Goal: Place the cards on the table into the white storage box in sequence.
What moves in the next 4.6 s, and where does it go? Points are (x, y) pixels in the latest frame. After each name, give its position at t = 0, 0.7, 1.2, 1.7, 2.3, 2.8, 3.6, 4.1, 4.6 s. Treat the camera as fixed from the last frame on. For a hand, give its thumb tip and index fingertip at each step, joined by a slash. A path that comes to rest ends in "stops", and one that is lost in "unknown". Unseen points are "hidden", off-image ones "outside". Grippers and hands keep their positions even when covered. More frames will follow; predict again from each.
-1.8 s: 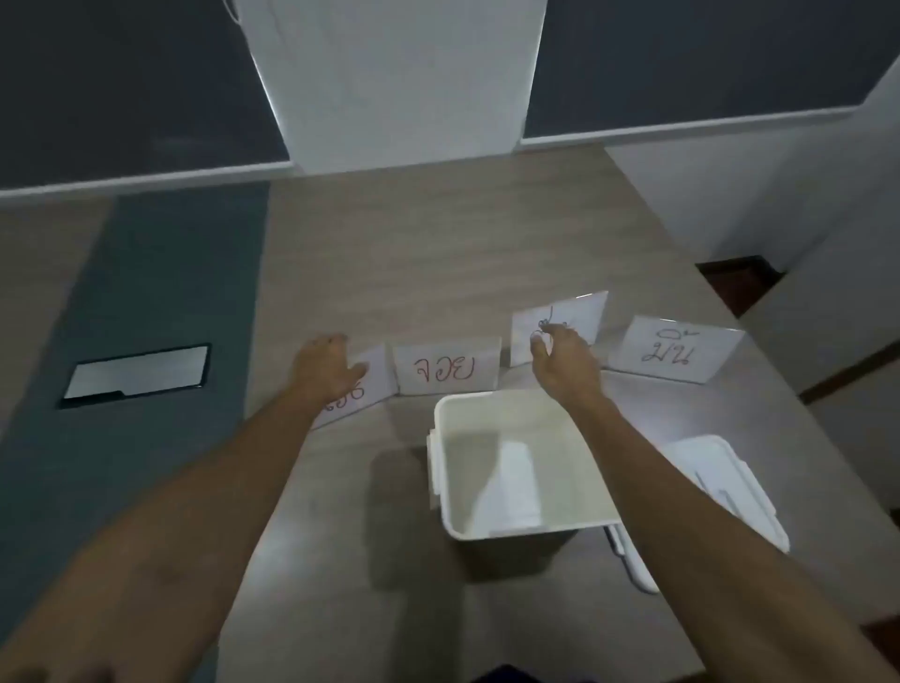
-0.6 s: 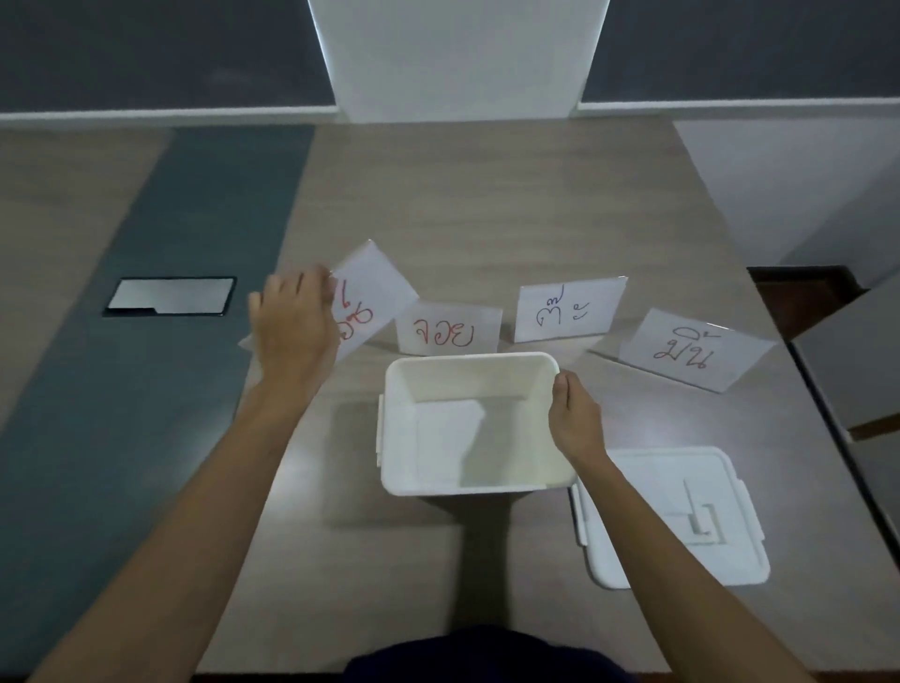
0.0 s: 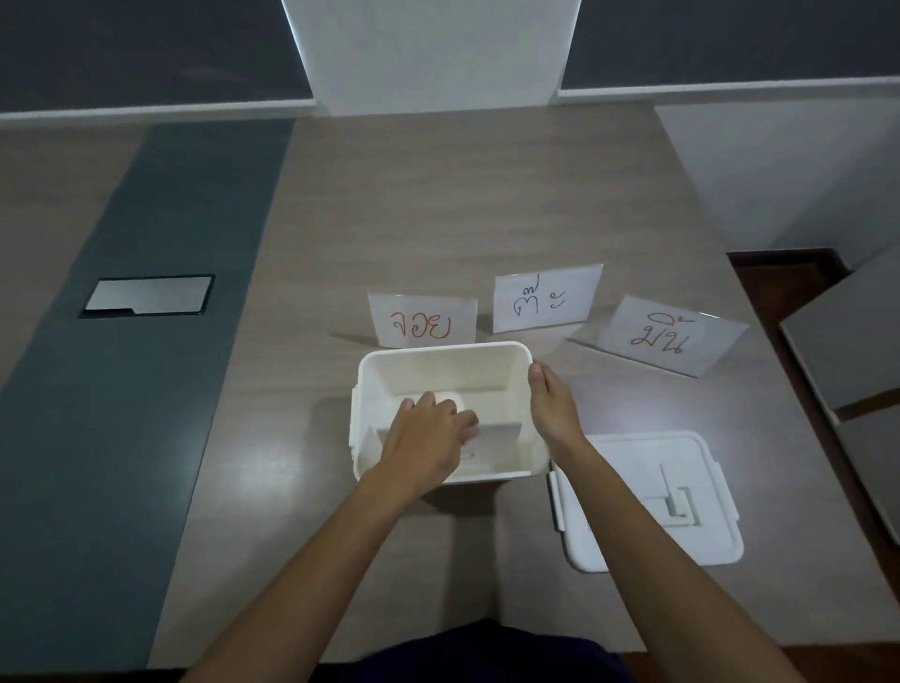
white name card with red writing จอย: (423, 321) (423, 321) (428, 324) (416, 268) (466, 442) (482, 470) hidden hidden hidden
white name card with blue writing: (546, 299) (546, 299) (546, 299) (546, 299) (546, 299) (546, 299) (544, 297) (541, 309) (495, 249)
white storage box: (449, 413) (451, 421) (446, 422) (448, 421) (448, 416) (449, 414) (459, 411) (478, 393) (478, 390)
left hand: (471, 420)/(471, 418) (475, 370)/(474, 374) (434, 298)/(439, 294) (407, 252)/(422, 240) (460, 425)/(480, 413) (482, 447)/(480, 441) (371, 382)/(379, 346) (393, 360)/(395, 327) (393, 358)/(395, 326)
right hand: (537, 367)/(518, 368) (538, 370)/(518, 372) (538, 370)/(521, 366) (539, 370)/(521, 367) (539, 370)/(519, 368) (540, 368)/(520, 366) (542, 295)/(556, 263) (543, 287)/(542, 286) (521, 233)/(524, 230)

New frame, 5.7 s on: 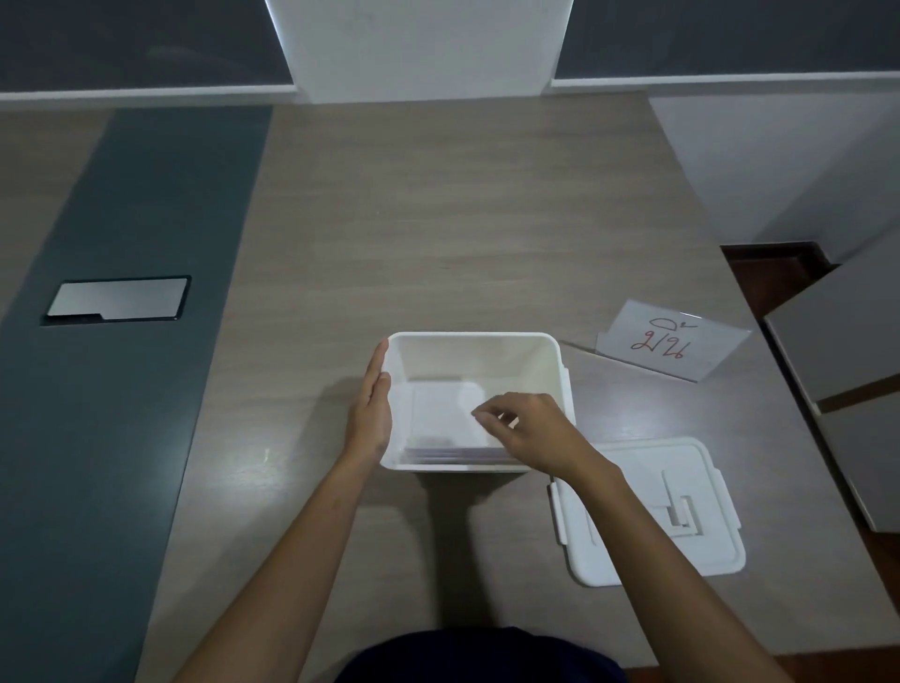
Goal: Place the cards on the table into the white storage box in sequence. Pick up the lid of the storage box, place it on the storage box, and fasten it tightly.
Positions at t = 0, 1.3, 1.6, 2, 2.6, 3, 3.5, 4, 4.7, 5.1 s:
white name card with red writing มิ้น: (671, 339) (607, 300) (540, 286) (484, 407) (471, 444) (488, 443) stops
white storage box: (475, 401) (501, 392) (499, 395) (493, 399) (495, 402) (494, 403) (498, 405) (502, 410) (510, 431) (510, 431)
white storage box lid: (651, 510) (651, 510) (651, 510) (651, 510) (651, 510) (651, 510) (651, 510) (651, 510) (650, 530) (646, 538)
left hand: (385, 375)/(390, 338) (400, 370)/(406, 334) (399, 368)/(405, 333) (399, 368)/(405, 333) (400, 371)/(406, 333) (398, 370)/(405, 333) (395, 371)/(399, 337) (396, 372)/(399, 337) (408, 470)/(424, 474) (515, 511)/(517, 501)
right hand: (481, 414)/(476, 420) (626, 292)/(631, 284) (571, 281)/(577, 268) (487, 383)/(483, 375) (473, 425)/(467, 428) (538, 384)/(528, 375) (644, 421)/(651, 412) (659, 485)/(730, 483) (650, 505)/(718, 496) (648, 513)/(720, 502)

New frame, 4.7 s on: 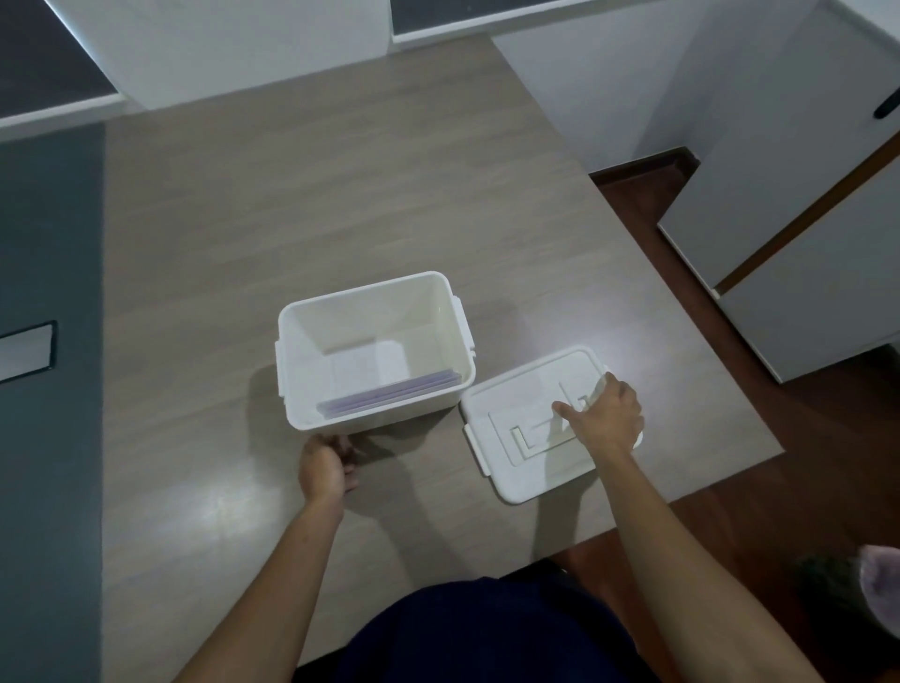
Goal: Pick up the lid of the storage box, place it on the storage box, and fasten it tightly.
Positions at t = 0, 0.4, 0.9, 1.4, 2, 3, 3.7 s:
white storage box: (374, 352) (374, 352) (374, 352) (374, 352) (374, 352) (374, 352) (359, 385)
white storage box lid: (551, 424) (550, 432) (563, 431) (628, 371) (443, 306) (361, 344) (356, 344)
left hand: (327, 442)/(345, 441) (438, 448)/(441, 440) (483, 447)/(474, 426) (547, 377)/(522, 334) (370, 308)/(330, 289) (310, 354)/(290, 362) (307, 362)/(295, 371)
right hand: (555, 406)/(610, 380) (555, 413)/(613, 385) (573, 409)/(628, 390) (649, 359)/(696, 366) (511, 279)/(536, 274) (427, 312)/(463, 311) (419, 306)/(460, 302)

